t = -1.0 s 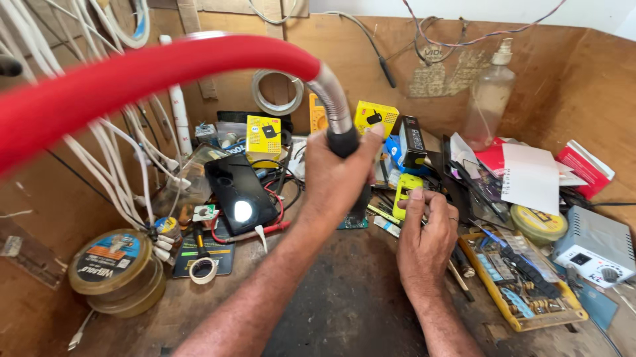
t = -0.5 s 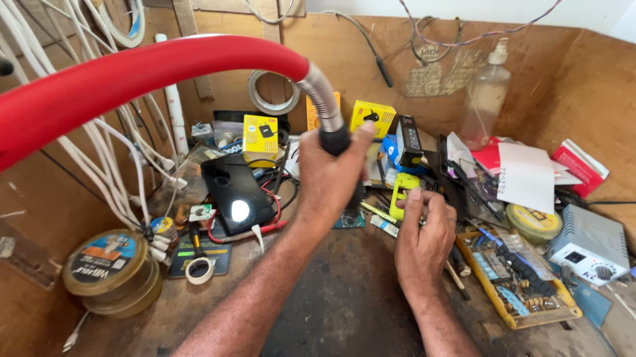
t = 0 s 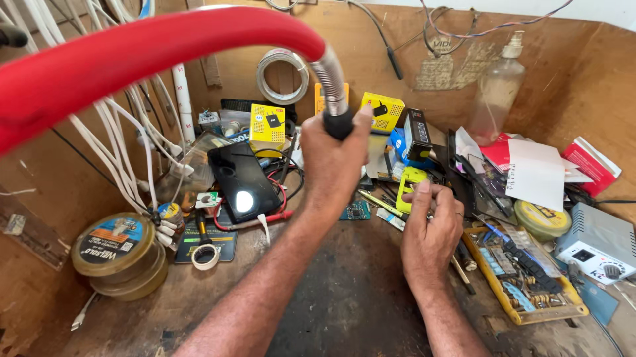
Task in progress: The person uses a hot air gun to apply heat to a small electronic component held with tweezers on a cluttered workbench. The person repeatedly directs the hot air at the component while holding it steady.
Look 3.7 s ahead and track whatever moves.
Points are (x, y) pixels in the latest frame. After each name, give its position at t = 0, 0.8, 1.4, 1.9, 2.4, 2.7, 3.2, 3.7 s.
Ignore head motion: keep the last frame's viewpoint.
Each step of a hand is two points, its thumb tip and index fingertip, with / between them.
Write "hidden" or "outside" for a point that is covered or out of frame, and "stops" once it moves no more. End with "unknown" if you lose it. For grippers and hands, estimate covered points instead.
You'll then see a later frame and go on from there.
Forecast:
left hand: (371, 111)/(369, 141) (372, 113)/(366, 145) (370, 114)/(367, 144) (375, 113)/(371, 141) (372, 117)/(365, 146) (372, 115)/(367, 144) (363, 111)/(361, 140) (358, 113)/(356, 142)

